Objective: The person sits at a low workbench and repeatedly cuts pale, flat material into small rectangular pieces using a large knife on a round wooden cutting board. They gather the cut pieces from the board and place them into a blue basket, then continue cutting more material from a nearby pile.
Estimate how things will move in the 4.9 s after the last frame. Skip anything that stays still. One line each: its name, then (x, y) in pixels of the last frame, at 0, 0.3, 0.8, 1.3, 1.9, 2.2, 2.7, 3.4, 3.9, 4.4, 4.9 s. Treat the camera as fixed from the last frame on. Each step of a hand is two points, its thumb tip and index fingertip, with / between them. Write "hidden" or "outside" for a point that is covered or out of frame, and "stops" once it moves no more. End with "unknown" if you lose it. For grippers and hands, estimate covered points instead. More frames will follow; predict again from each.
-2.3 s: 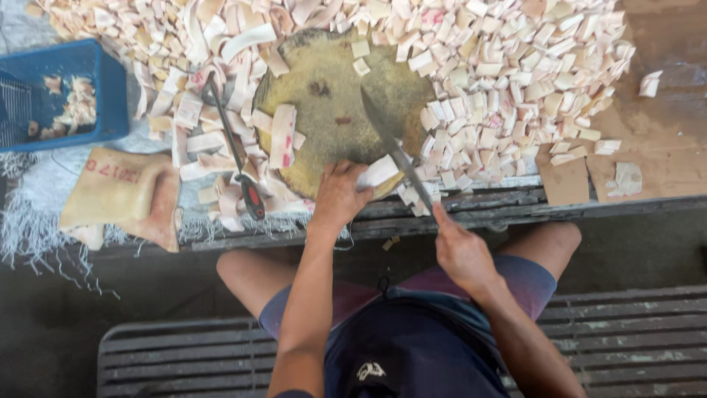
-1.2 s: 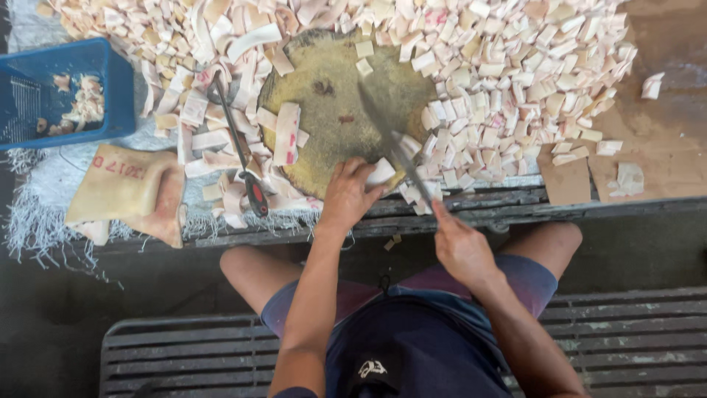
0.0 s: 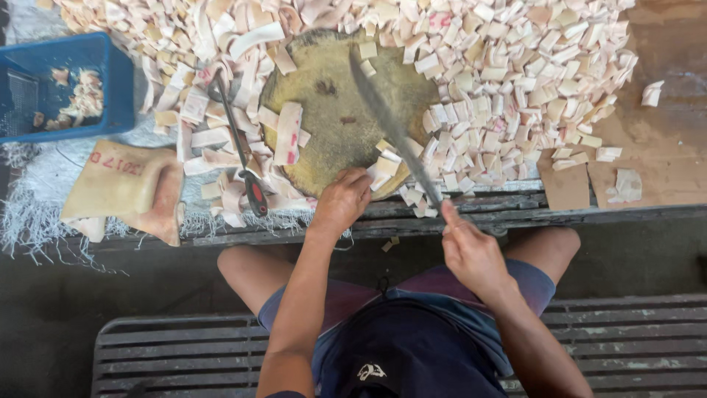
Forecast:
large knife: (418, 166) (393, 188) (388, 199) (465, 157) (452, 154) (421, 165) (443, 155) (408, 181) (404, 181) (437, 154) (448, 148)
rind strip with red stamp: (288, 134) (288, 134) (289, 118) (296, 125) (379, 176) (381, 178) (383, 178) (378, 174) stops
left hand: (366, 188)/(368, 181) (366, 187)/(366, 184) (309, 155)/(292, 131) (291, 138)/(289, 119) (353, 178)/(356, 173) (369, 195)/(357, 176) (368, 196)/(361, 178) (371, 190)/(364, 173) (380, 183)/(371, 168) (382, 189)/(372, 165) (384, 189)/(371, 170)
right hand: (450, 239)/(451, 205) (434, 245)/(429, 213) (439, 249)/(430, 217) (478, 205)/(482, 173) (472, 227)/(480, 193) (449, 236)/(448, 207) (455, 241)/(461, 213) (438, 238)/(436, 202) (438, 239)/(436, 206) (451, 238)/(457, 211) (457, 241)/(462, 216)

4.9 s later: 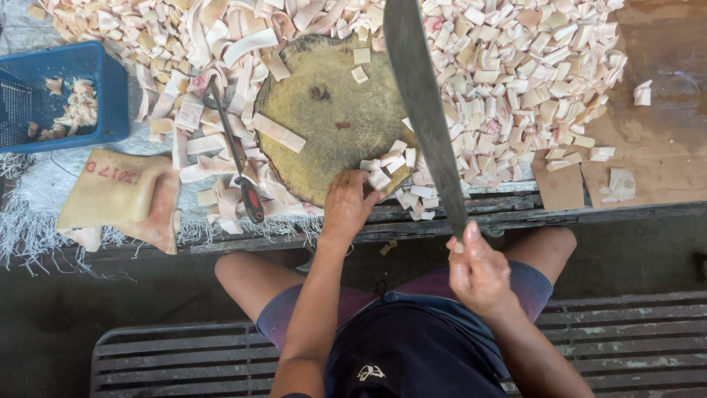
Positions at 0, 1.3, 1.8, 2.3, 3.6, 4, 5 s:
large knife: (440, 155) (414, 176) (417, 180) (466, 172) (409, 168) (437, 153) (481, 138)
pale pink rind strip: (279, 133) (279, 133) (291, 131) (349, 138) (373, 189) (379, 180) hidden
left hand: (380, 196)/(366, 177) (322, 173)/(320, 147) (277, 133)/(275, 120) (343, 150)/(341, 126) (363, 199)/(358, 177) (373, 190)/(367, 169) (350, 191)/(335, 173)
right hand: (451, 246)/(456, 221) (444, 242)/(444, 209) (462, 227)/(461, 197) (477, 217)/(481, 185) (436, 243)/(435, 214) (456, 241)/(462, 209) (483, 191)/(495, 160)

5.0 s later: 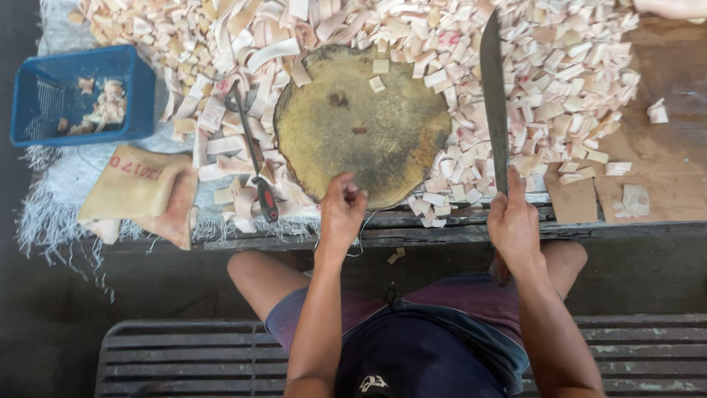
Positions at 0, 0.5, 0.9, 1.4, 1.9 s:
large knife: (498, 146) (419, 148) stops
sharpening steel with black and red handle: (253, 153) (253, 153) (248, 145) (206, 141) (216, 149)
bunch of uncut rind strips: (285, 199) (285, 199) (285, 199) (269, 194) (264, 164)
left hand: (365, 192)/(351, 174) (329, 182)/(312, 160) (282, 204)/(252, 187) (212, 192)/(185, 189) (250, 168)/(239, 169)
right hand: (498, 199)/(512, 168) (436, 174)/(438, 153) (328, 233)/(328, 201) (290, 224)/(297, 182) (262, 157)/(279, 137)

